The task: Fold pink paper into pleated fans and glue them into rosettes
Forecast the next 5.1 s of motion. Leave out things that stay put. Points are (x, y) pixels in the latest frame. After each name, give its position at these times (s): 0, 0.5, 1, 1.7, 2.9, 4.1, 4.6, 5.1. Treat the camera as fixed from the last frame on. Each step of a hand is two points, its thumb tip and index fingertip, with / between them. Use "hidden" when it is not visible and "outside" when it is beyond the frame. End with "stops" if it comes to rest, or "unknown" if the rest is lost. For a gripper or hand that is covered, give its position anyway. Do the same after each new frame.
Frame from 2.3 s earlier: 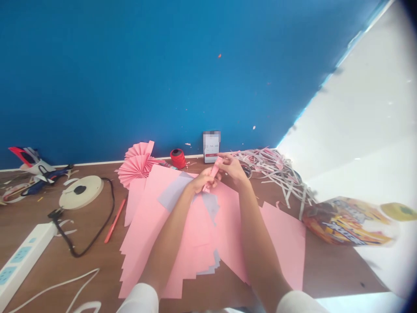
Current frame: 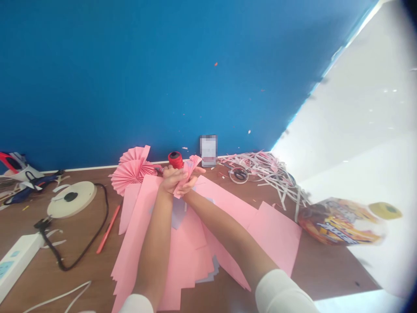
pleated pink paper strip: (173, 167) (173, 162) (192, 167) (189, 167) (170, 163) (169, 161) (173, 167) (176, 171)
turquoise glue stick: hidden (199, 169) (201, 168) (196, 163) (175, 157) (175, 157) (180, 167) (184, 175)
red thread spool: (175, 160) (180, 162) (185, 165) stops
length of red thread: hidden hidden hidden (199, 173) (189, 176) (215, 159) (230, 160) (249, 154)
right hand: (175, 176)/(168, 171) (194, 171)/(194, 168) (212, 156)/(209, 159) (199, 172)/(201, 177) (192, 179)/(189, 175) (222, 154)/(226, 163) (257, 144)/(256, 155) (260, 152)/(263, 143)

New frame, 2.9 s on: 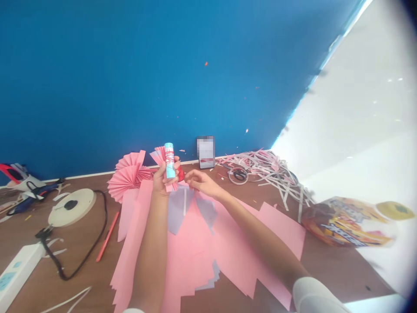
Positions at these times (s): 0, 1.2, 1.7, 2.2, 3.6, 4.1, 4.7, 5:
pleated pink paper strip: (165, 168) (163, 166) (168, 171) (172, 175) (136, 177) (169, 171) (184, 170) (181, 169)
turquoise glue stick: (170, 161) (169, 161) (175, 171) (181, 179) (119, 177) (175, 181) (190, 175) (187, 171)
length of red thread: (185, 180) (211, 161) (227, 161) (246, 153) hidden hidden (200, 171) (207, 166)
right hand: (188, 182)/(185, 179) (218, 155)/(223, 164) (254, 144)/(254, 155) (258, 151)/(261, 142) (264, 157)/(260, 160) (247, 154)/(252, 139) (197, 172)/(194, 179) (214, 170)/(213, 173)

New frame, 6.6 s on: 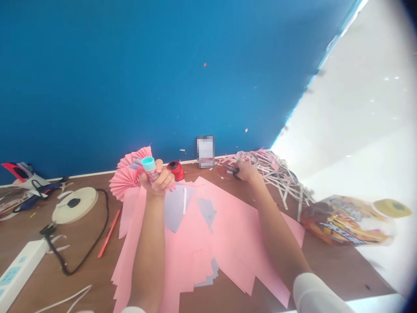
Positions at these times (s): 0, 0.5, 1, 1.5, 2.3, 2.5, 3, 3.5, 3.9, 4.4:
pleated pink paper strip: (155, 176) (180, 164) (175, 164) (183, 165) (190, 168) (192, 168) (191, 166) (189, 165) (188, 166) (185, 165)
turquoise glue stick: (151, 171) (179, 167) (175, 164) (184, 171) (195, 170) (198, 169) (199, 166) (195, 167) (200, 172) (191, 173)
black-handled scissors: (232, 170) (240, 173) (260, 175) (233, 166) (220, 172) (220, 171) (213, 165) (229, 151) (236, 167) (236, 167)
left hand: (147, 173)/(161, 173) (188, 160)/(193, 162) (185, 158)/(188, 160) (193, 162)/(193, 168) (200, 163)/(203, 169) (200, 161)/(202, 170) (200, 157)/(200, 167) (196, 156)/(198, 167) (200, 161)/(198, 167) (195, 160)/(200, 163)
right hand: (238, 173)/(237, 168) (243, 177)/(239, 169) (257, 183)/(263, 187) (235, 173)/(230, 172) (226, 176)/(226, 181) (225, 174)/(227, 178) (217, 171)/(219, 170) (229, 159)/(231, 158) (234, 170)/(238, 166) (239, 169)/(241, 165)

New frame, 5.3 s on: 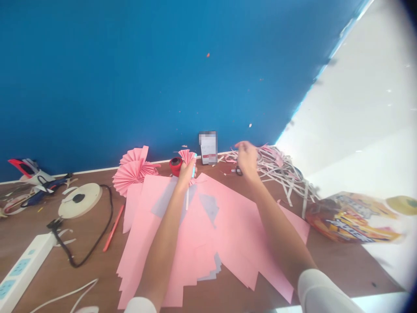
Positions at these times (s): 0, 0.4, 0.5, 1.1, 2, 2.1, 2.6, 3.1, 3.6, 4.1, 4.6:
pleated pink paper strip: (189, 163) (189, 165) (190, 165) (199, 163) (206, 166) (210, 165) (209, 170) (209, 176) (212, 171) (205, 161) (210, 172)
length of red thread: (226, 152) (255, 139) (245, 139) (227, 138) (208, 157) (208, 157) (209, 155) (206, 164) (210, 171) (211, 163) (217, 160)
right hand: (241, 147)/(235, 149) (269, 134)/(259, 135) (260, 134)/(251, 135) (241, 134)/(230, 137) (212, 161)/(208, 162) (212, 161)/(207, 161) (214, 151)/(207, 146) (206, 164)/(204, 163) (213, 177)/(214, 179) (217, 165)/(218, 165) (226, 156)/(224, 154)

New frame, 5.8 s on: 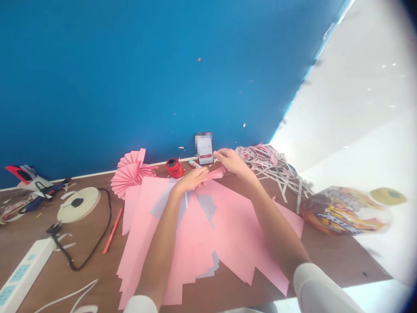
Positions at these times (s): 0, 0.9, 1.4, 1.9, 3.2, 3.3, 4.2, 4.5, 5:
pleated pink paper strip: (208, 177) (212, 187) (213, 201) (216, 208) (205, 165) (209, 167) (210, 166) (208, 169) (210, 177)
length of red thread: (211, 163) (211, 168) (214, 171) (223, 170) (210, 163) (212, 164) (212, 162) (210, 164) (211, 171)
left hand: (210, 171)/(207, 179) (216, 185)/(210, 191) (218, 202)/(212, 204) (222, 212)/(216, 211) (209, 164)/(210, 158) (213, 166)/(213, 159) (210, 162)/(210, 157) (207, 162)/(207, 161) (208, 166)/(207, 169)
right hand: (216, 154)/(216, 161) (211, 158)/(215, 163) (216, 151)/(219, 157) (231, 141)/(231, 148) (211, 159)/(216, 171) (208, 160)/(216, 171) (211, 162)/(211, 163) (210, 164)/(208, 166) (211, 172)/(214, 173)

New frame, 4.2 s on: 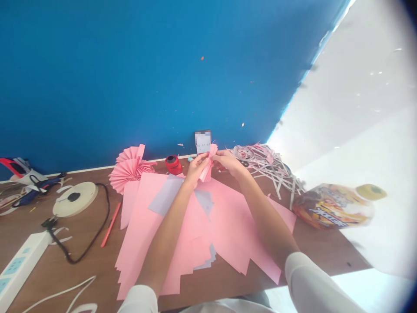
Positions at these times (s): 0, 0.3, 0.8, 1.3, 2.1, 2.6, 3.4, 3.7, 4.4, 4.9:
pleated pink paper strip: (208, 163) (207, 166) (208, 174) (210, 174) (208, 175) (210, 176) (215, 179) stops
length of red thread: (210, 159) (209, 161) (209, 168) stops
left hand: (209, 159)/(209, 154) (206, 159)/(206, 158) (207, 163)/(206, 166) (209, 167)/(208, 169) (205, 166)/(207, 171) (210, 172)/(209, 171) (214, 170)/(214, 176) (210, 166)/(213, 172) stops
right hand: (210, 159)/(210, 160) (209, 161)/(207, 163) (209, 169)/(212, 170) (213, 167)/(213, 170) (211, 165)/(215, 169) (219, 154)/(221, 158) (203, 155)/(198, 158) (211, 164)/(207, 159) (212, 169)/(206, 160) (213, 168)/(206, 163)

